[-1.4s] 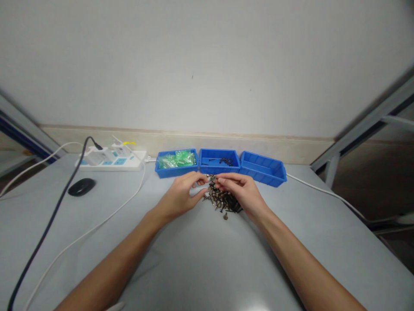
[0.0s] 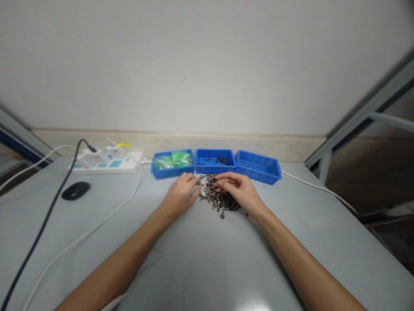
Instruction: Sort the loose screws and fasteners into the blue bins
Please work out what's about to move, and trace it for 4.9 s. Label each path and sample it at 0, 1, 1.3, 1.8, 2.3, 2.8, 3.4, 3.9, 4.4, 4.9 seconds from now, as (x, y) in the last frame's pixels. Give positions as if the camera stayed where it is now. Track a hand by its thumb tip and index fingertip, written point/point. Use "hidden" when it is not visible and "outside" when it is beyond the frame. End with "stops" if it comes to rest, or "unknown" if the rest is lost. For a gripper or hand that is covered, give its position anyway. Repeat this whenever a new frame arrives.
short silver screw: hidden hidden (204, 182) (221, 180) (247, 165) (255, 165) stops
short silver screw: hidden hidden hidden hidden hidden (206, 187) (202, 181) (211, 188) (239, 165) (266, 172)
left hand: (200, 186)/(200, 188) (201, 185)/(203, 183) (204, 184)/(206, 183) (207, 185)/(212, 181) (203, 187)/(208, 189) (205, 189)/(208, 188) (203, 184)/(204, 175) (207, 188)/(209, 179) (206, 188)/(210, 182) (204, 183)/(203, 176)
right hand: (218, 184)/(215, 179) (219, 185)/(215, 179) (219, 185)/(216, 179) (220, 179)/(220, 177) (249, 161)/(249, 158) (229, 172)/(228, 169) (220, 179)/(219, 176) (211, 191)/(212, 188) (241, 165)/(250, 156) (222, 176)/(223, 171)

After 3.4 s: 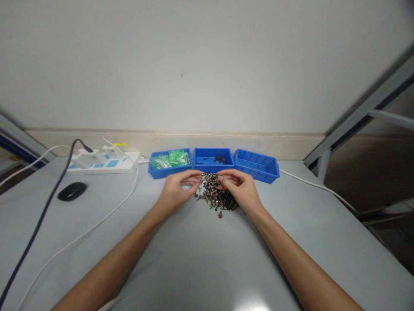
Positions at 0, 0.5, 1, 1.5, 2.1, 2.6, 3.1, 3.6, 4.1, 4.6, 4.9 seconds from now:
short silver screw: (200, 181) (208, 187) (237, 164) (264, 171) (264, 171) hidden hidden hidden hidden hidden hidden
short silver screw: hidden hidden hidden (200, 179) (206, 183) (234, 167) hidden hidden hidden hidden hidden
black screw: hidden hidden hidden hidden hidden hidden hidden hidden hidden (205, 183) (214, 177)
left hand: (201, 183)/(202, 175) (205, 188)/(207, 178) (204, 187)/(208, 181) (202, 183)/(201, 175) (206, 184)/(203, 178) (201, 187)/(203, 187) (200, 184)/(202, 183) (202, 187)/(203, 185) (200, 183)/(200, 186) (202, 183)/(203, 185) (201, 187)/(207, 184)
right hand: (218, 178)/(217, 175) (208, 190)/(210, 187) (239, 164)/(248, 155) (220, 175)/(221, 170) (210, 187)/(209, 183) (238, 167)/(240, 157) (216, 184)/(213, 176) (217, 173)/(214, 172) (222, 172)/(219, 167) (209, 187)/(208, 182) (213, 179)/(212, 178)

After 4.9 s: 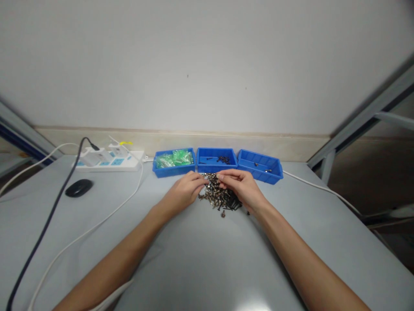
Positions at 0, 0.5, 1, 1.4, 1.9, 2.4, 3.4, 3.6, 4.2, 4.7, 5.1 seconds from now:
black screw: hidden hidden (205, 181) (214, 181) hidden hidden hidden hidden hidden hidden hidden
black screw: hidden hidden hidden hidden hidden (207, 178) (215, 168) hidden hidden hidden hidden
black screw: hidden hidden hidden hidden hidden hidden hidden hidden (204, 181) (216, 177) hidden
left hand: (204, 186)/(210, 184) (202, 187)/(205, 184) (202, 183)/(203, 183) (208, 186)/(211, 181) (206, 186)/(208, 186) (203, 184)/(207, 184) (205, 184)/(209, 183) (205, 187)/(211, 186) (203, 182)/(203, 179) (203, 187)/(210, 185) (201, 187)/(202, 189)
right hand: (217, 178)/(216, 177) (229, 172)/(228, 163) (219, 183)/(217, 175) (217, 180)/(215, 177) (227, 172)/(226, 162) (227, 173)/(224, 166) (217, 175)/(218, 166) (219, 173)/(222, 158) (215, 187)/(213, 177) (216, 177)/(214, 175) (224, 172)/(223, 163)

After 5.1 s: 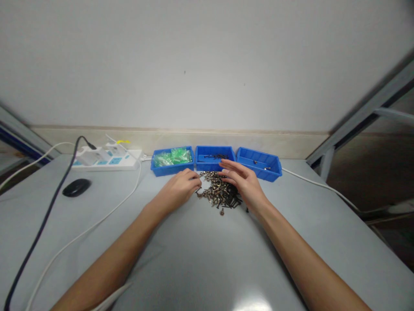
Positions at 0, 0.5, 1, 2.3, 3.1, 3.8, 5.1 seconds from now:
black screw: (199, 187) (198, 187) (203, 180) (207, 185) hidden hidden hidden
short silver screw: hidden hidden hidden hidden (200, 181) (214, 187) hidden
left hand: (199, 186)/(200, 188) (196, 185)/(197, 188) (204, 180)/(202, 177) (209, 188)/(205, 180) (200, 186)/(200, 188) (215, 188)/(204, 176) (211, 182)/(212, 184)
right hand: (222, 170)/(221, 161) (222, 172)/(220, 164) (207, 187)/(204, 179) (211, 190)/(208, 183) (224, 173)/(223, 166) (215, 193)/(214, 187) (227, 175)/(226, 174)

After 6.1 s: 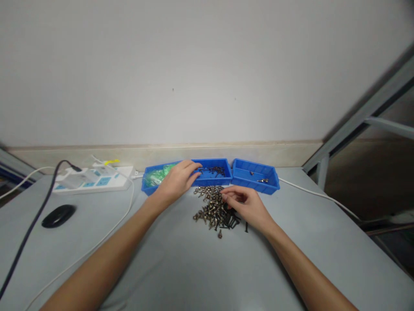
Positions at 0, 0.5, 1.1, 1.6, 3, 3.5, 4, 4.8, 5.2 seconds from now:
black screw: hidden (211, 191) (207, 187) (201, 175) hidden hidden hidden hidden hidden
silver screw: hidden hidden hidden hidden hidden hidden (212, 203) (214, 200) (222, 197)
left hand: (199, 173)/(202, 169) (206, 197)/(207, 201) (205, 192)/(205, 196) (201, 178)/(203, 178) (208, 193)/(211, 196) (208, 201)/(213, 208) (208, 207)/(213, 209) (209, 199)/(209, 200) (205, 192)/(204, 195)
right hand: (222, 196)/(219, 195) (224, 193)/(222, 191) (224, 193)/(222, 191) (223, 195)/(220, 194) (221, 198)/(219, 196) (224, 193)/(223, 190) (224, 193)/(223, 190) (216, 206)/(215, 199) (223, 195)/(223, 192)

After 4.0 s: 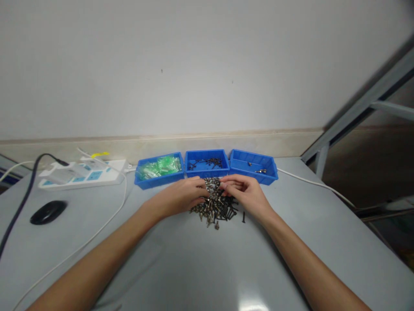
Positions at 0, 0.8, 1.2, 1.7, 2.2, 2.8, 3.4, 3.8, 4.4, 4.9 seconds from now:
silver screw: (208, 195) (210, 192) (218, 188) (208, 190) (229, 176) hidden hidden hidden hidden hidden
black screw: hidden hidden hidden hidden hidden (203, 189) (196, 164) hidden hidden hidden
silver screw: hidden hidden hidden hidden hidden hidden hidden (205, 196) (209, 191) (238, 166)
left hand: (204, 199)/(210, 201) (205, 192)/(205, 193) (201, 184)/(199, 187) (202, 188)/(203, 188) (199, 197)/(202, 198) (202, 192)/(204, 194) (195, 167)/(197, 167) (200, 199)/(204, 203) (205, 194)/(205, 191) (206, 213)/(205, 204)
right hand: (220, 185)/(219, 182) (212, 198)/(211, 191) (219, 187)/(219, 184) (213, 193)/(209, 183) (231, 172)/(233, 168) (219, 186)/(219, 180) (216, 189)/(218, 186) (219, 188)/(218, 186) (213, 197)/(211, 189) (239, 169)/(240, 162)

